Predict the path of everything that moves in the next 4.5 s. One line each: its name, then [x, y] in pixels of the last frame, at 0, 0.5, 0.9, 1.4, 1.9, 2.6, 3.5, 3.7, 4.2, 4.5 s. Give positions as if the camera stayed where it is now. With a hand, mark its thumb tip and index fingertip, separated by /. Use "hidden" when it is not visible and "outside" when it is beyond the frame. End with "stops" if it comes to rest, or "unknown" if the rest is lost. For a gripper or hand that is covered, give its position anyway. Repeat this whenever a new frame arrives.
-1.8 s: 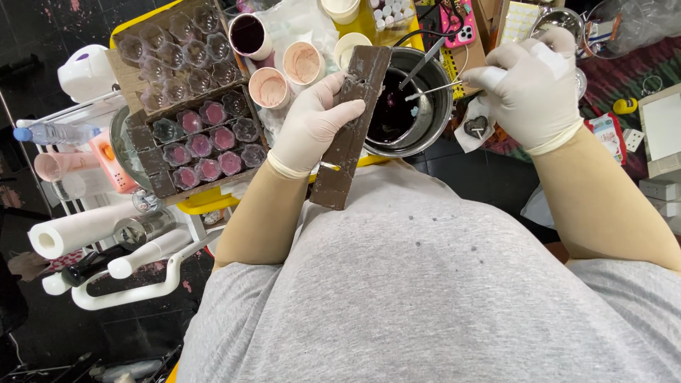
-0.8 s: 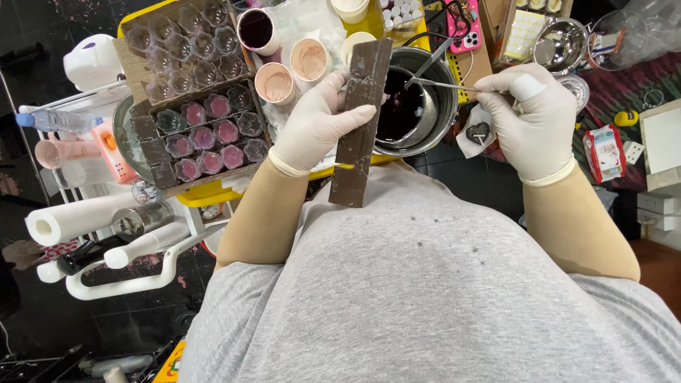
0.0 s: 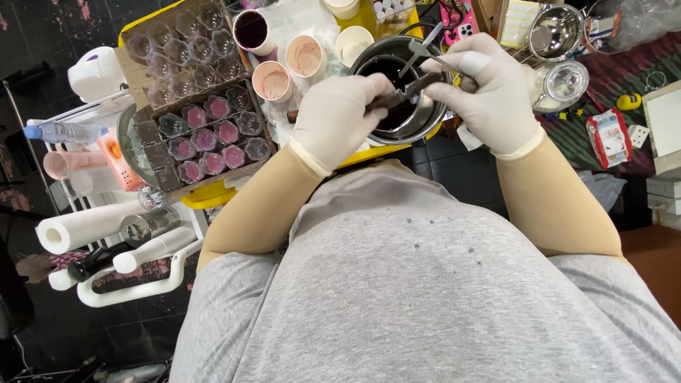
brown slotted cardboard strip: [372, 104] [367, 92] [357, 73] [343, 92] [362, 71] [365, 61] [369, 60] [369, 59] [362, 56] [361, 61]
long metal stirring spoon with ball end: [460, 72] [466, 68] [475, 52] [462, 79] [452, 121] [443, 119] [450, 112] [451, 108] [450, 96] [449, 92]
left hand: [385, 111]/[387, 97] [375, 107]/[333, 66] [347, 117]/[345, 103] [349, 107]/[341, 89] [367, 92]/[363, 69] [371, 83]/[363, 68] [370, 82]/[370, 58] [370, 80]/[368, 63] [363, 78]/[360, 67] [361, 84]/[358, 73]
right hand: [429, 91]/[429, 68] [430, 73]/[439, 63] [439, 68]/[443, 67] [456, 87]/[451, 74] [438, 125]/[443, 113] [431, 118]/[434, 108] [441, 114]/[429, 88] [437, 104]/[429, 85] [437, 95]/[429, 78] [449, 100]/[436, 79]

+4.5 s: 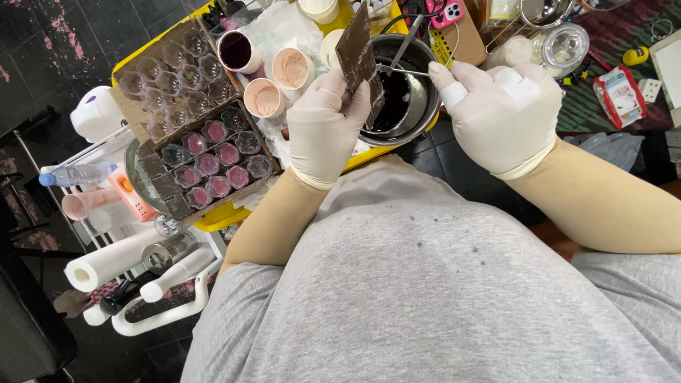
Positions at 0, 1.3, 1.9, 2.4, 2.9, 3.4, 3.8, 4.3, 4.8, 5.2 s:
brown slotted cardboard strip: [362, 62] [322, 59] [317, 59] [315, 57] [328, 50] [337, 45] stops
long metal stirring spoon with ball end: [455, 80] [457, 113] [446, 106] [449, 108] [470, 99] [476, 117] [459, 132] [436, 142] [459, 117] [443, 128]
left hand: [365, 84]/[360, 74] [323, 69]/[298, 49] [321, 64]/[318, 49] [345, 97]/[323, 52] [353, 94]/[347, 62] [365, 96]/[357, 59] [370, 100]/[364, 61] [372, 103]/[367, 66] [361, 103]/[354, 64] [364, 103]/[356, 64]
right hand: [456, 88]/[440, 69] [439, 116]/[439, 106] [451, 114]/[439, 111] [476, 161]/[436, 107] [455, 119]/[458, 109] [452, 115]/[459, 117] [436, 126]/[452, 130] [417, 132]/[439, 142] [438, 109]/[458, 115] [424, 118]/[441, 129]

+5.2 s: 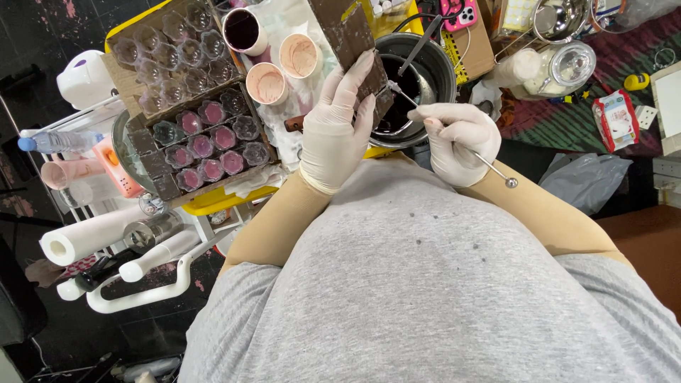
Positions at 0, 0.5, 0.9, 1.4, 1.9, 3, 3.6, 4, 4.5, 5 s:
brown slotted cardboard strip: [351, 35] [343, 39] [342, 37] [339, 44] [340, 47] [322, 38] [331, 33] [336, 35] [327, 36] [307, 45]
long metal stirring spoon with ball end: [447, 131] [445, 136] [446, 135] [476, 118] [475, 117] [462, 93] [456, 102] [435, 120] [442, 105] [466, 97]
left hand: [369, 98]/[366, 57] [366, 97]/[361, 55] [363, 94]/[358, 53] [359, 90]/[302, 25] [344, 70]/[344, 27] [344, 68]/[329, 49] [351, 69]/[336, 53] [360, 71]/[347, 69] [353, 71]/[337, 72] [336, 74]/[324, 59]
right hand: [429, 119]/[446, 132] [426, 124]/[444, 136] [426, 122]/[447, 134] [456, 112]/[481, 115] [455, 110]/[478, 112] [442, 89]/[464, 90] [431, 100]/[456, 93] [404, 117]/[425, 127] [415, 109]/[437, 103] [444, 93]/[469, 94]

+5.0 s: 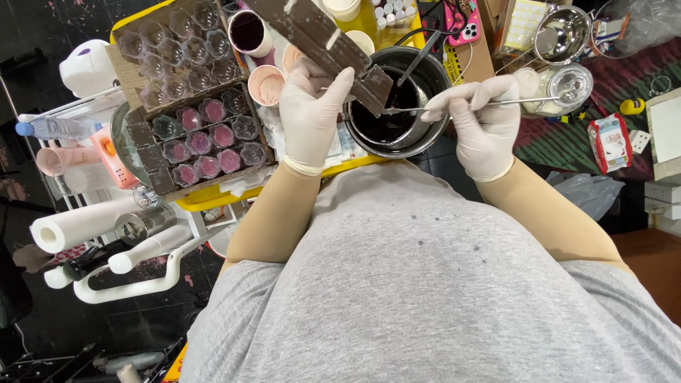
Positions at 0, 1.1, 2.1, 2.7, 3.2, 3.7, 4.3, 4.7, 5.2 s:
brown slotted cardboard strip: [323, 45] [330, 54] [337, 53] [340, 53] [335, 52] [334, 51] [358, 39] [363, 32] [367, 32]
long metal stirring spoon with ball end: [475, 104] [429, 132] [476, 98] [465, 57] [473, 54] [467, 57] [464, 42] [473, 59] [470, 62]
left hand: [350, 75]/[338, 59] [357, 88]/[360, 70] [319, 58]/[350, 40] [330, 63]/[351, 40] [325, 64]/[342, 37] [327, 63]/[345, 38] [361, 63]/[380, 41] [360, 58]/[378, 31] [367, 60]/[386, 32]
right hand: [453, 100]/[477, 102] [384, 125]/[394, 109] [455, 102]/[477, 78] [473, 44]/[478, 44] [480, 42]/[487, 43] [466, 49]/[477, 47] [479, 23]/[485, 25] [476, 47]/[486, 45] [476, 48]/[484, 54]

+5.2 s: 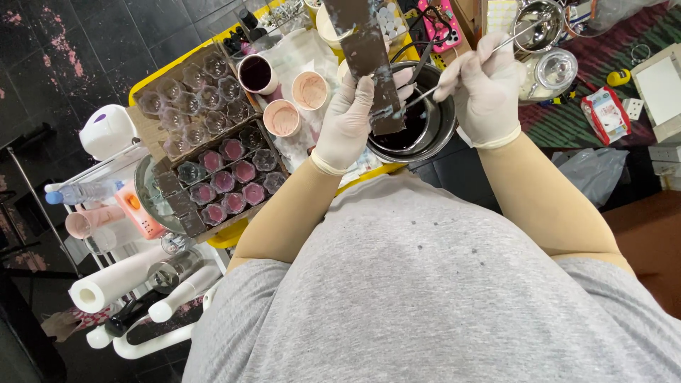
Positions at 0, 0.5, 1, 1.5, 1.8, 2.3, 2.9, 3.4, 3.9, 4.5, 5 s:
brown slotted cardboard strip: [366, 55] [370, 56] [375, 53] [380, 54] [381, 55] [377, 53] [362, 53] [359, 53] [361, 52] [354, 55] [325, 56]
long metal stirring spoon with ball end: [468, 68] [466, 76] [460, 78] [453, 76] [463, 65] [477, 69] [491, 90] [479, 82] [496, 81] [472, 87] [483, 92]
left hand: [369, 81]/[383, 53] [373, 81]/[386, 56] [375, 79]/[387, 52] [379, 78]/[392, 52] [380, 78]/[391, 52] [380, 78]/[389, 48] [370, 72]/[373, 45] [364, 75]/[372, 51] [371, 79]/[383, 60] [363, 75]/[372, 58] [334, 74]/[342, 48]
right hand: [472, 54]/[481, 59] [468, 62]/[476, 68] [466, 61]/[473, 68] [470, 57]/[478, 60] [478, 45]/[484, 52] [500, 48]/[500, 50] [490, 84]/[504, 82] [493, 70]/[497, 71] [504, 72]/[508, 77] [484, 67]/[490, 72] [483, 80]/[497, 77]

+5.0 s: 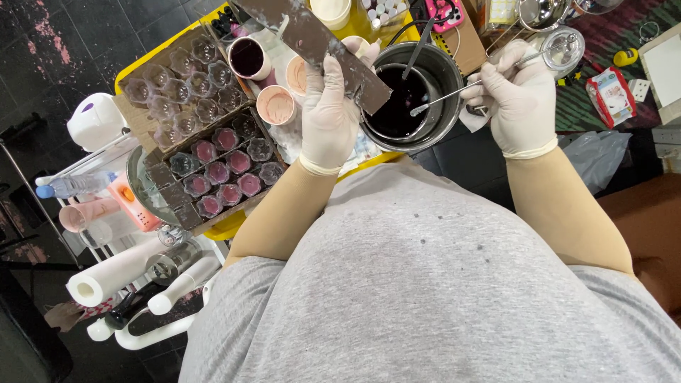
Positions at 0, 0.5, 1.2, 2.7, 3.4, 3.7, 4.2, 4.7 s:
brown slotted cardboard strip: [319, 47] [317, 49] [318, 51] [353, 55] [361, 58] [357, 56] [354, 55] [376, 48]
long metal stirring spoon with ball end: [487, 80] [498, 72] [529, 53] [493, 80] [489, 84] [510, 75] [504, 74] [521, 80]
left hand: [330, 65]/[337, 38] [329, 68]/[334, 41] [329, 70]/[341, 47] [365, 73]/[379, 57] [375, 79]/[385, 57] [371, 77]/[383, 56] [375, 75]/[382, 51] [390, 68]/[376, 40]
right hand: [487, 67]/[502, 63] [491, 62]/[509, 59] [530, 36]/[544, 44] [481, 85]/[512, 70] [473, 86]/[503, 77] [506, 78]/[529, 66] [502, 76]/[528, 58] [534, 81]/[550, 63]

